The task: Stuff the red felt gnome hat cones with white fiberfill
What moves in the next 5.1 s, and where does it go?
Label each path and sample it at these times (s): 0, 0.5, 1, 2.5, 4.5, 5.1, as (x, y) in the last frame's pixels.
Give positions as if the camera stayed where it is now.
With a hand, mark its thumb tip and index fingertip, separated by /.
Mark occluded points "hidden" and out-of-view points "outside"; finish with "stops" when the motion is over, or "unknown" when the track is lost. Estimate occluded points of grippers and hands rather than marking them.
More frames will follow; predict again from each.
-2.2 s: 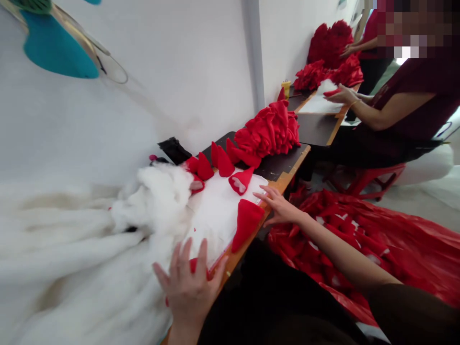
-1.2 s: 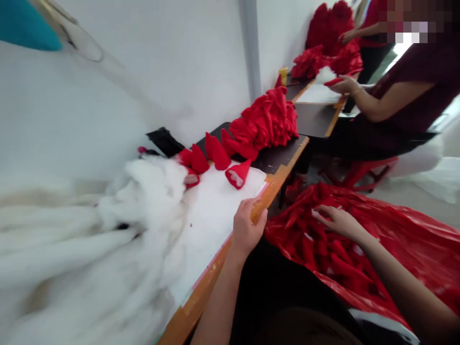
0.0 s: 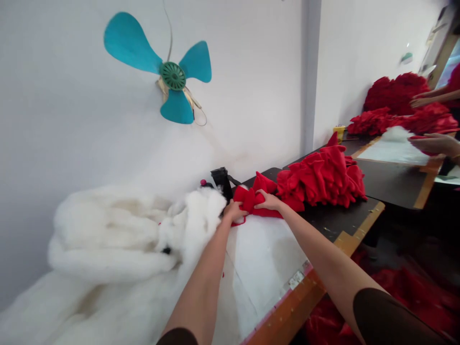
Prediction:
bunch of stuffed red felt cones: (252, 198) (385, 251) hidden hidden hidden hidden
stuffed red felt cone: (280, 190) (280, 190) (280, 190) (248, 199) hidden hidden
left hand: (248, 213)/(243, 207) (357, 280)/(347, 251) (353, 264)/(353, 250) (300, 267)/(305, 260) outside outside
right hand: (255, 208)/(256, 193) (414, 282)/(404, 249) outside (249, 206)/(247, 193) unknown

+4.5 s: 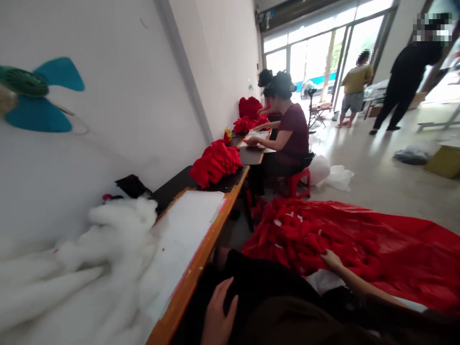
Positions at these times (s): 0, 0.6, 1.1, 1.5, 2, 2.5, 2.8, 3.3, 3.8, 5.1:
red felt hat cone: hidden hidden hidden (172, 250) (172, 250) (172, 251) (166, 250) (166, 250) (152, 257) (84, 234)
crumpled red felt hat cone: hidden hidden (199, 185) (187, 191) stops
tuft of white fiberfill: hidden hidden hidden hidden (147, 215) (151, 224) (153, 229) (146, 223) (157, 204) (154, 201)
left hand: (232, 297)/(232, 281) outside (150, 277)/(145, 264) (160, 250)/(146, 234) (153, 251)/(154, 243) (163, 233)/(158, 217) (156, 235)/(150, 221) (145, 235)/(142, 240) (182, 236)/(179, 238) (82, 227)/(59, 229)

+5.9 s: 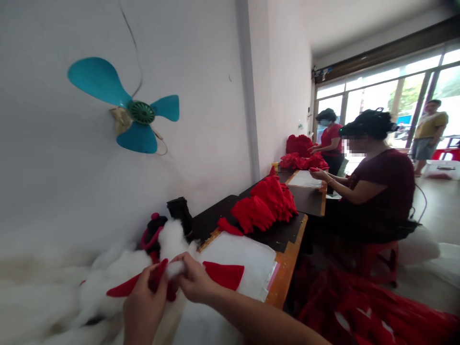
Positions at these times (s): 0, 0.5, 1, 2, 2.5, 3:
red felt hat cone: (142, 282) (150, 277) (154, 278) (144, 282) (165, 267) (156, 278)
tuft of white fiberfill: (174, 269) (179, 267) (181, 263) (174, 272) hidden hidden
left hand: (165, 274)/(161, 268) (167, 271)/(164, 264) (170, 271)/(167, 260) (164, 271)/(163, 265) (182, 273)/(183, 266) (187, 276)/(189, 269)
right hand: (176, 283)/(170, 266) (186, 275)/(171, 265) (185, 271)/(174, 261) (179, 279)/(173, 281) (174, 279)/(176, 277) (175, 292)/(171, 295)

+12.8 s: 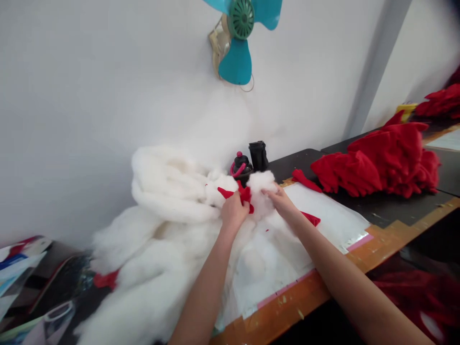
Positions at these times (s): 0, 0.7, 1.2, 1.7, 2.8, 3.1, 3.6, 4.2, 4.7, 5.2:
red felt hat cone: (239, 196) (255, 184) (250, 193) (250, 189) (260, 185) (248, 187) (250, 186) (256, 186) (257, 186) (256, 197)
tuft of white fiberfill: (263, 195) (263, 199) (262, 199) (261, 198) (268, 204) (257, 199) (255, 197) (267, 195) (265, 201) (257, 202)
left hand: (243, 202)/(243, 199) (256, 197)/(263, 194) (257, 206)/(258, 195) (257, 204)/(258, 193) (264, 208)/(264, 197) (246, 204)/(243, 203) (249, 201)/(244, 204) (260, 203)/(261, 200) (252, 206)/(253, 208) (247, 195)/(252, 191)

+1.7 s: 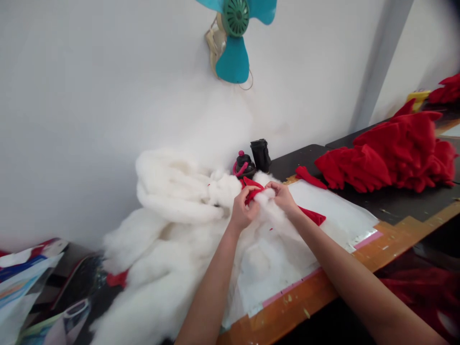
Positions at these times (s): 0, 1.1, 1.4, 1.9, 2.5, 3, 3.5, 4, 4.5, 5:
red felt hat cone: (252, 188) (262, 184) (250, 187) (252, 185) (258, 185) (259, 185) (258, 196) (251, 181) (261, 191) (253, 191)
tuft of white fiberfill: (264, 196) (271, 203) (260, 198) (257, 196) (270, 193) (268, 200) (260, 201) (258, 200) (255, 200) (253, 199)
left hand: (260, 203)/(260, 192) (267, 207)/(267, 196) (249, 203)/(245, 203) (251, 200)/(247, 203) (263, 202)/(264, 199) (254, 206)/(256, 207) (249, 194)/(254, 190) (259, 195)/(261, 193) (255, 200)/(260, 185) (252, 196)/(251, 187)
right hand: (263, 200)/(267, 195) (271, 192)/(275, 185) (262, 203)/(264, 193) (263, 199)/(264, 191) (271, 195)/(269, 185) (273, 198)/(273, 196) (268, 198)/(262, 196) (263, 197)/(263, 200) (268, 197)/(269, 194) (263, 198)/(262, 187)

